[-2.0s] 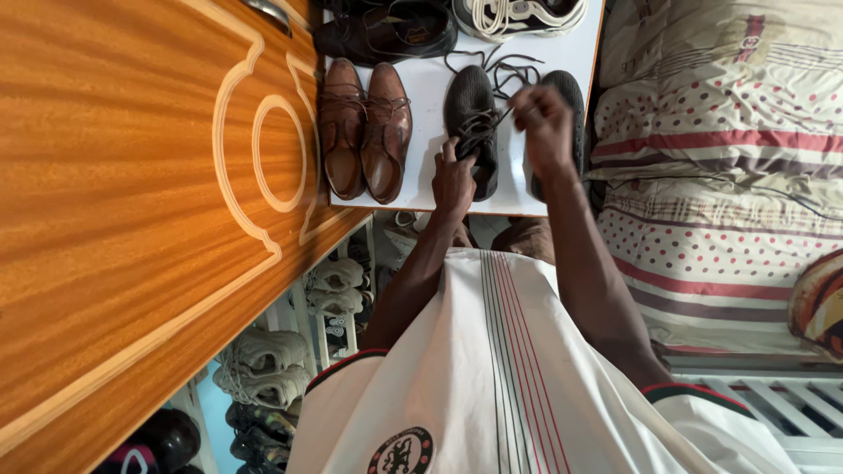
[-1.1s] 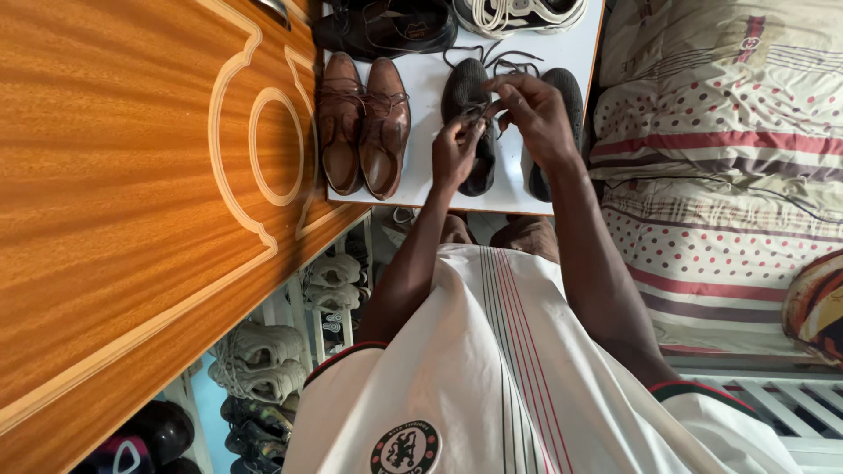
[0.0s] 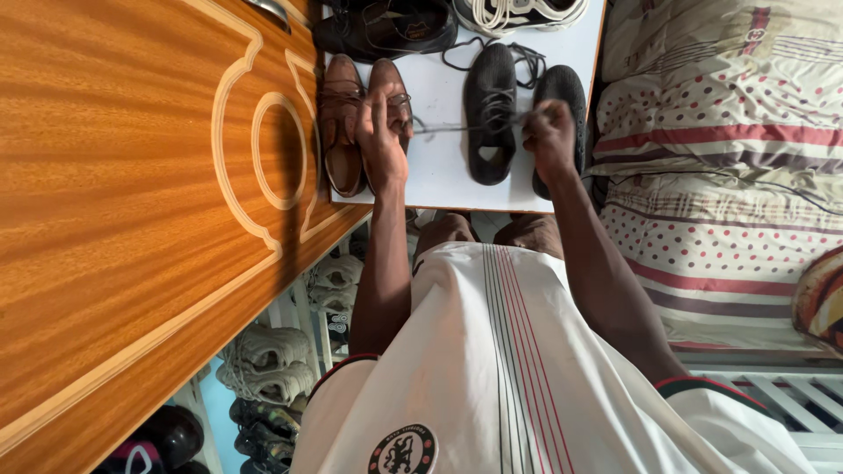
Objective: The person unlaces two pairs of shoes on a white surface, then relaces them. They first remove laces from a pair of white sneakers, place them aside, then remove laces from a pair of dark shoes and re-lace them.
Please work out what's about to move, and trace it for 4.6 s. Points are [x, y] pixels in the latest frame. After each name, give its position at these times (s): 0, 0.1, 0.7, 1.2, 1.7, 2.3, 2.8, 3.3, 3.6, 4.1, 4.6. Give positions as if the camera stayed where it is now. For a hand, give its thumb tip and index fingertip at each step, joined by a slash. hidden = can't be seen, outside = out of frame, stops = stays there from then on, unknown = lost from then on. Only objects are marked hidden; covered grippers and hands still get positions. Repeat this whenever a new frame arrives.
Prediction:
dark knit lace-up shoe: [491, 113] [490, 115] [501, 115] [494, 118] [499, 125] [481, 129] [482, 130] [484, 131] [487, 132] [504, 128] [506, 127]
dark shoelace: [485, 125] [485, 125] [487, 160] [496, 119] [497, 113] [484, 122] [476, 116] [498, 118] [508, 110] [517, 122] [502, 121]
left hand: [383, 97]/[393, 90] [386, 98]/[400, 87] [499, 124]/[510, 115] [518, 199]/[526, 187] [488, 145]/[490, 124] [484, 137]/[483, 113] [474, 101]/[476, 96] [503, 128]/[497, 127] [514, 100]/[518, 102] [504, 128]/[503, 131] [479, 140]/[477, 122]
right hand: [536, 112]/[539, 112] [546, 100]/[545, 107] [453, 224]/[451, 213] [511, 139]/[513, 123] [501, 130]/[508, 119] [487, 125]/[492, 119] [492, 134]/[489, 130] [507, 99]/[514, 86] [514, 121]/[516, 106] [513, 166]/[527, 128] [514, 161]/[514, 128]

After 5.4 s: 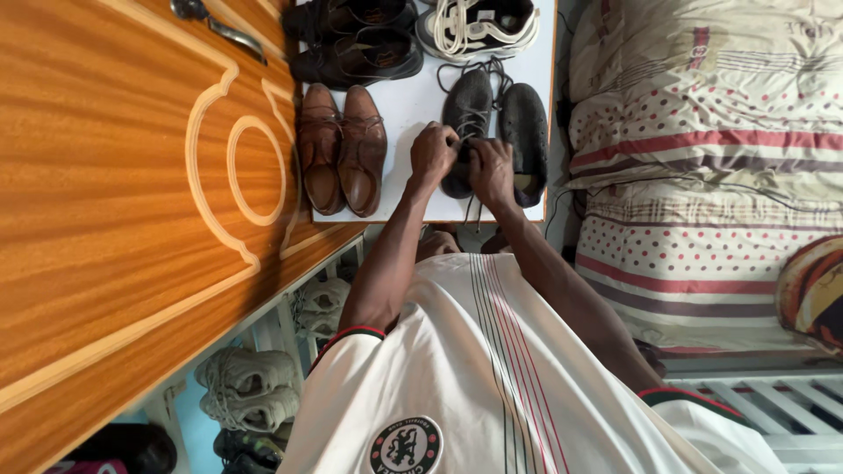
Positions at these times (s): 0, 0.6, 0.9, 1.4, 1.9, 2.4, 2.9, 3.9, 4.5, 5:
dark knit lace-up shoe: [466, 133] [454, 132] [454, 137] [460, 140] [454, 145] [461, 143] [457, 128] [469, 115] stops
dark shoelace: [472, 125] [467, 119] [454, 126] [458, 131] [459, 139] [466, 135] [462, 117] [479, 134] [451, 92] [472, 117]
left hand: [455, 140]/[454, 138] [462, 137]/[462, 103] [454, 156]/[448, 149] [438, 105]/[444, 94] [471, 213]/[471, 189] [460, 145]/[462, 118] [446, 108]/[447, 107] [478, 97]/[488, 83] [419, 65]/[413, 31] [469, 105]/[467, 102]
right hand: [477, 152]/[475, 139] [459, 153]/[466, 145] [466, 124]/[461, 130] [451, 180]/[452, 158] [499, 152]/[497, 139] [473, 126]/[478, 120] [466, 149]/[474, 124] [477, 119]/[477, 111] [478, 120]/[492, 103] [468, 123]/[487, 98]

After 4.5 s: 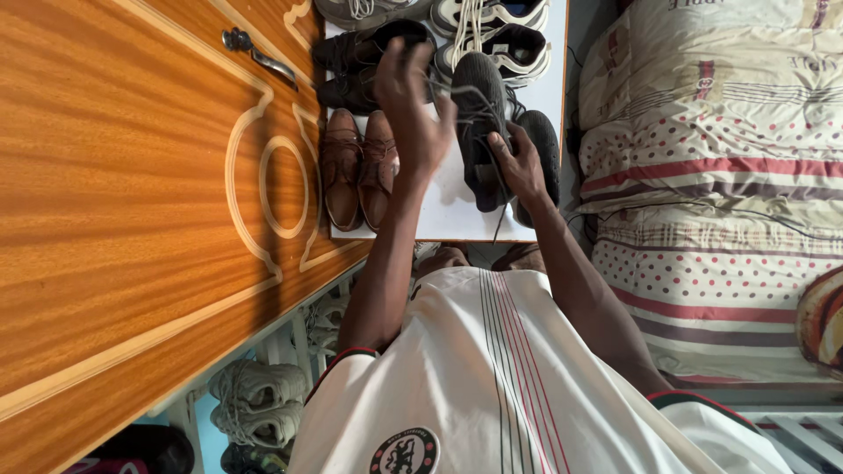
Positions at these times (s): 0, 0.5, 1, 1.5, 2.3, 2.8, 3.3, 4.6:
dark knit lace-up shoe: [483, 132] [480, 131] [484, 146] [500, 99] [474, 109] [466, 111] [469, 130] [463, 148]
dark shoelace: [468, 109] [486, 133] [477, 133] [503, 99] [480, 133] [484, 113] [481, 133] [509, 107]
left hand: [439, 84]/[435, 54] [483, 122]/[482, 120] [458, 83]/[460, 65] [485, 201]/[491, 185] [459, 137]/[455, 99] [450, 137]/[447, 106] [452, 148]/[458, 116] [446, 165]/[454, 144]
right hand: [492, 136]/[505, 123] [482, 139]/[500, 117] [492, 147]/[500, 135] [521, 108]/[505, 108] [469, 113]/[470, 102] [508, 83]/[510, 74] [477, 118]/[469, 105] [613, 36]/[607, 36]

